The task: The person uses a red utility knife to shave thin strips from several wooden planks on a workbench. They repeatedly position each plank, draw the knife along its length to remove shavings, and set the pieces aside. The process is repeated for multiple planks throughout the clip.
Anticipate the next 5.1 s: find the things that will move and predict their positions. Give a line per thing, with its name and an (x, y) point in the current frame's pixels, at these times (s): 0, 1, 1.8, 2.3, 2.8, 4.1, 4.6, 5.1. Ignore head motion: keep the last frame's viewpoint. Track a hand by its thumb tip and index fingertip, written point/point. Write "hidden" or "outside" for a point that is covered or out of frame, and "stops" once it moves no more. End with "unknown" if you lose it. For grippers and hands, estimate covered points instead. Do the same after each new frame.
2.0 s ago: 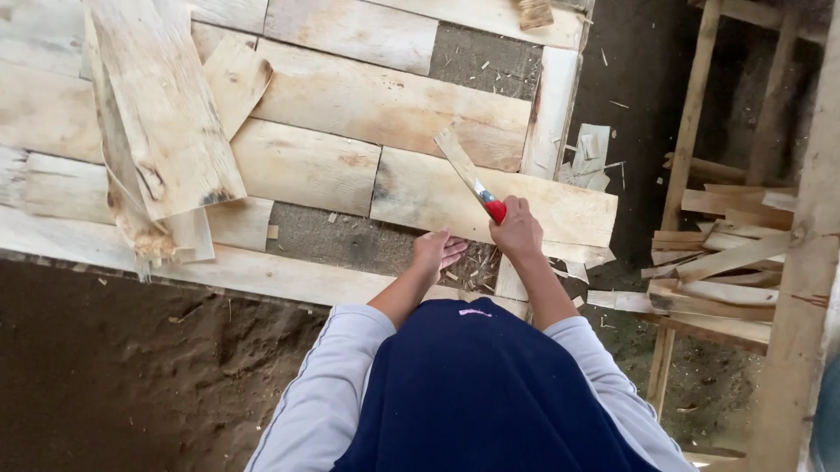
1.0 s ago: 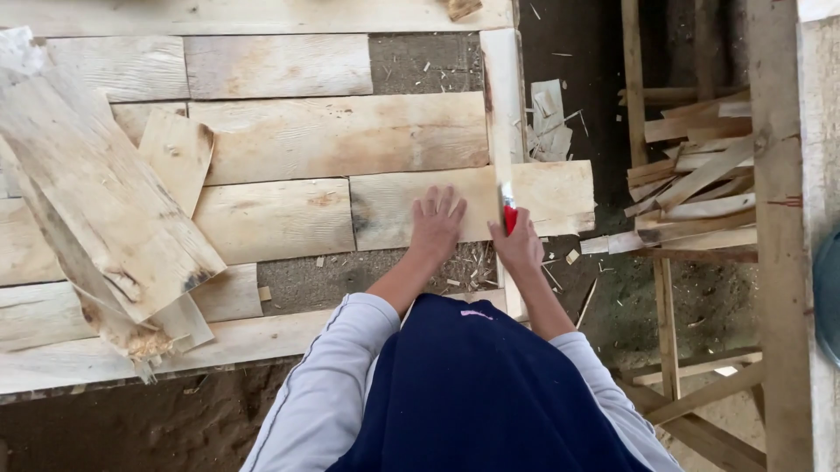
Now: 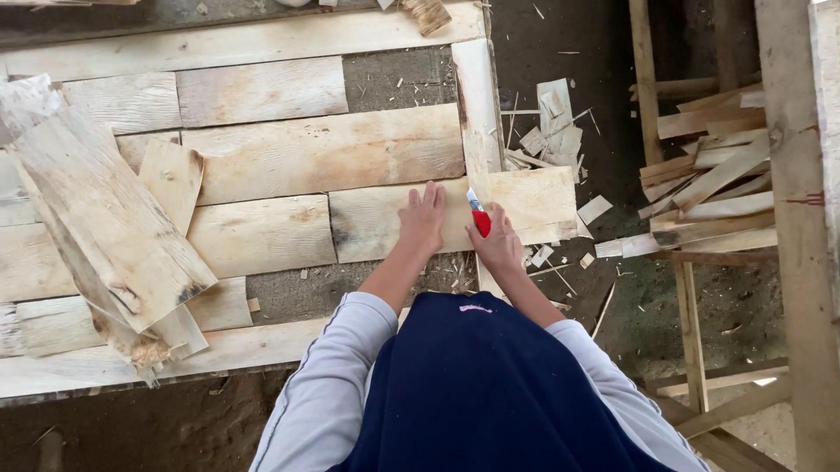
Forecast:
red utility knife: (482, 222) (495, 215) (478, 219) (460, 228) (459, 231) (463, 282) (464, 282) (473, 281)
narrow wooden straightedge strip: (479, 194) (496, 192) (473, 193) (461, 206) (460, 206) (465, 216) stops
left hand: (429, 241)/(440, 191) (423, 234)/(439, 190) (429, 227)/(441, 185) (437, 235)/(448, 184) (436, 224)/(454, 186) (461, 239)/(455, 186) stops
right hand: (468, 226)/(491, 205) (480, 221)/(498, 211) (464, 222)/(485, 201) (449, 233)/(471, 203) (449, 238)/(472, 205) (459, 290)/(478, 258) stops

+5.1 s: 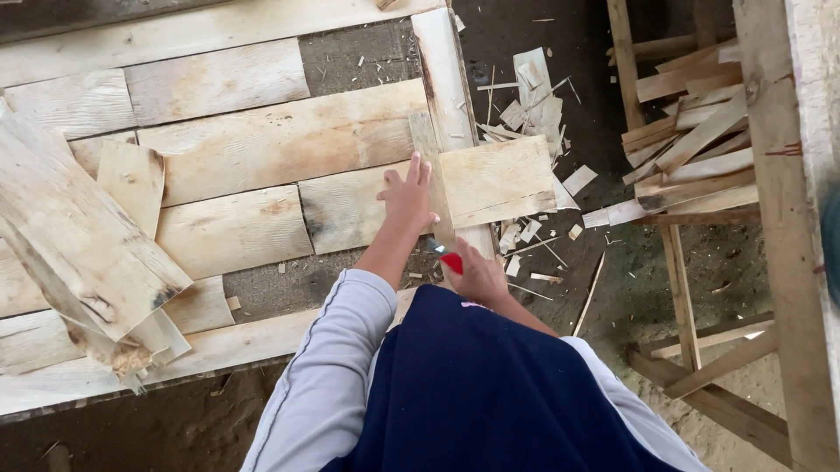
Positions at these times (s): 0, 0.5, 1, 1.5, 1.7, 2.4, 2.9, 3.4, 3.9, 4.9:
red utility knife: (453, 262) (460, 194) (446, 178) (446, 185) (450, 203) (465, 259) (452, 196) (461, 226) (468, 239) (450, 223)
right hand: (445, 272)/(456, 239) (450, 197)/(461, 200) (438, 188)/(451, 189) (437, 195)/(454, 196) (440, 213)/(459, 216) (453, 268)/(471, 272) (444, 206)/(456, 202) (431, 171)/(448, 176) (435, 191)/(450, 191) (446, 235)/(461, 236)

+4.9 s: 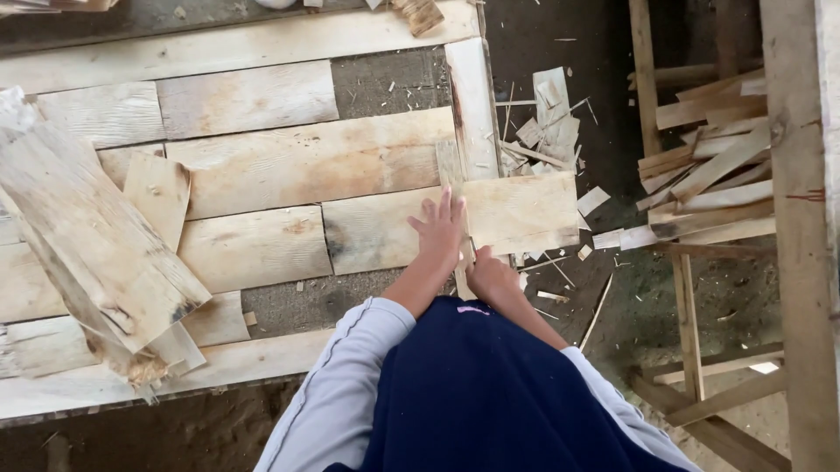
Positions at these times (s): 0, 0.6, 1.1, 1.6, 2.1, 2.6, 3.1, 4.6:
red utility knife: (472, 252) (474, 272) (475, 278) (536, 280) (578, 256) (556, 262) (583, 287) (470, 182)
narrow wooden straightedge strip: (459, 218) (459, 226) (456, 228) (461, 229) (458, 229) (458, 224) (459, 227) (447, 203)
short rectangular wood offcut: hidden hidden hidden hidden (521, 214) (508, 223) (554, 209) hidden
left hand: (445, 248)/(459, 201) (453, 256)/(467, 205) (453, 255)/(468, 204) (454, 259)/(465, 205) (451, 257)/(455, 199) (447, 250)/(456, 200) (458, 262)/(456, 202) (420, 214)/(425, 206)
right hand: (468, 264)/(482, 265) (471, 281)/(481, 280) (471, 289)/(482, 289) (526, 271)/(527, 276) (571, 222)/(575, 223) (537, 248)/(542, 254) (599, 243)/(603, 250) (440, 162)/(449, 162)

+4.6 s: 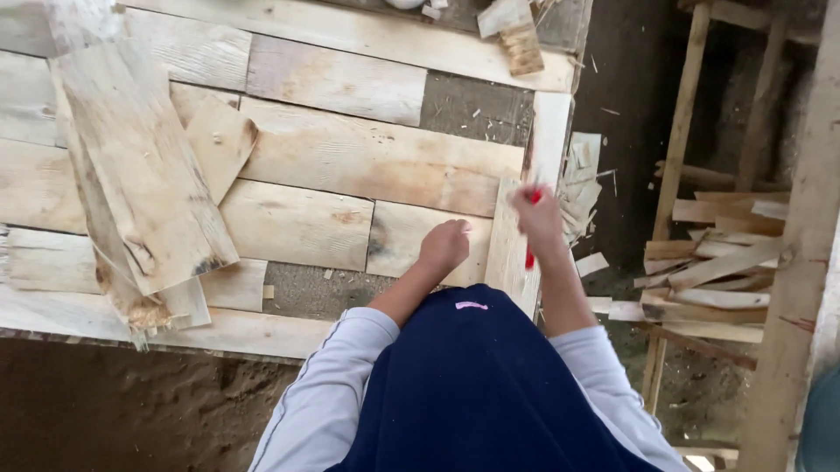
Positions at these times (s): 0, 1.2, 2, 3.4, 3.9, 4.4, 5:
red utility knife: (533, 223) (498, 266) (380, 252) (231, 249) (225, 233) (180, 209) (315, 223)
narrow wooden straightedge strip: (504, 236) (484, 232) (461, 216) stops
bunch of wide veneer sheets: (142, 168) (142, 168) (142, 168) (128, 146) (121, 153) (110, 156) (108, 146)
short pale veneer plank: (220, 142) (220, 142) (220, 142) (220, 142) (220, 142) (203, 142) (313, 153)
left hand: (466, 236)/(470, 229) (453, 279)/(454, 246) (326, 271)/(321, 245) (106, 226)/(111, 213) (84, 236)/(90, 221) (92, 232)/(91, 221) (109, 221)/(92, 203)
right hand: (511, 196)/(518, 198) (486, 269)/(498, 260) (362, 254)/(369, 248) (189, 248)/(170, 227) (180, 237)/(155, 220) (170, 197)/(159, 195) (325, 177)/(332, 181)

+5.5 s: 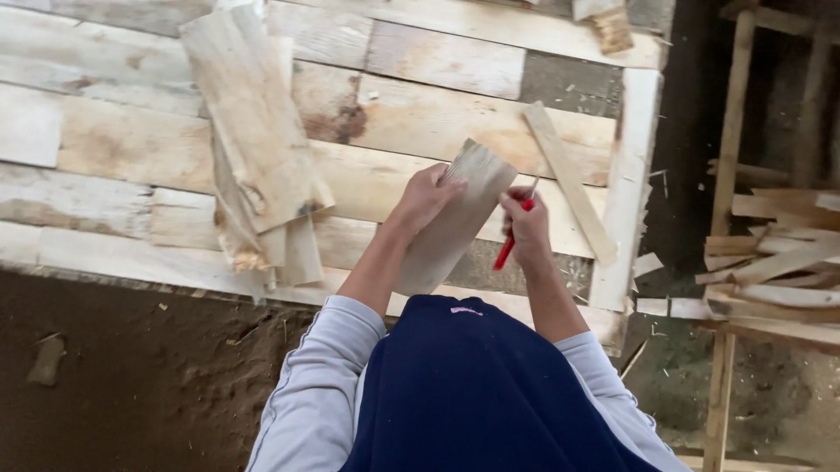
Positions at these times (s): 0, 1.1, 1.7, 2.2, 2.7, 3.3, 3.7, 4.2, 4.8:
red utility knife: (512, 236) (677, 252) (647, 246) (630, 240) (620, 272) (606, 278) (602, 277) (599, 277) (591, 252)
narrow wooden straightedge strip: (570, 182) (570, 182) (570, 182) (578, 165) (576, 184) (566, 199) (561, 199) (558, 200) (564, 211)
short pale veneer plank: (453, 216) (577, 203) (536, 152) (482, 219) (489, 231) stops
left hand: (465, 184)/(453, 171) (551, 168)/(542, 166) (539, 149)/(536, 149) (512, 192)/(521, 176) (535, 206)/(534, 187) (568, 231)/(555, 196) (562, 235)/(551, 196) stops
right hand: (503, 196)/(511, 194) (672, 205)/(676, 203) (634, 205)/(633, 210) (598, 228)/(612, 218) (585, 259)/(594, 231) (574, 264)/(585, 233) (565, 269)/(579, 232) (559, 270)/(576, 233) (581, 259)/(584, 249)

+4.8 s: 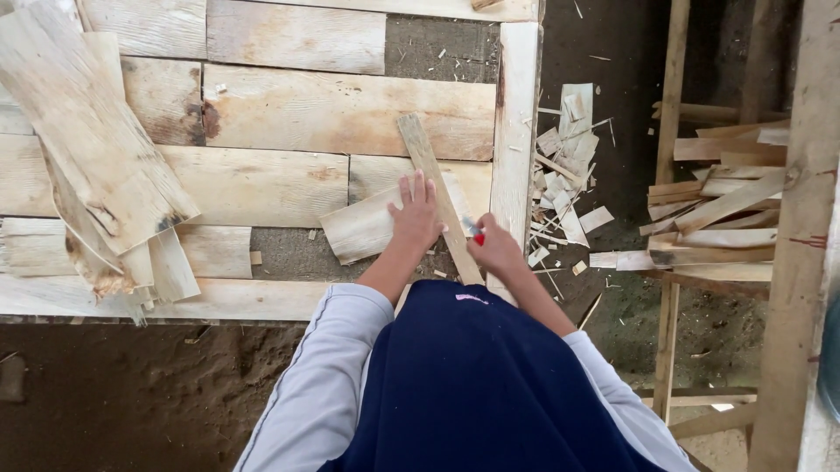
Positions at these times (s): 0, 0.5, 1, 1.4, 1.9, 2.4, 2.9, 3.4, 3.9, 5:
narrow wooden straightedge strip: (442, 199) (438, 196) (430, 184) (431, 187) stops
right hand: (467, 246)/(475, 233) (459, 194)/(459, 198) (442, 185)/(448, 190) (443, 186)/(450, 194) (462, 234)/(466, 237) (458, 207)/(462, 213) (437, 181)/(448, 188) (459, 232)/(468, 236) (454, 199)/(459, 206) (464, 239)/(467, 240)

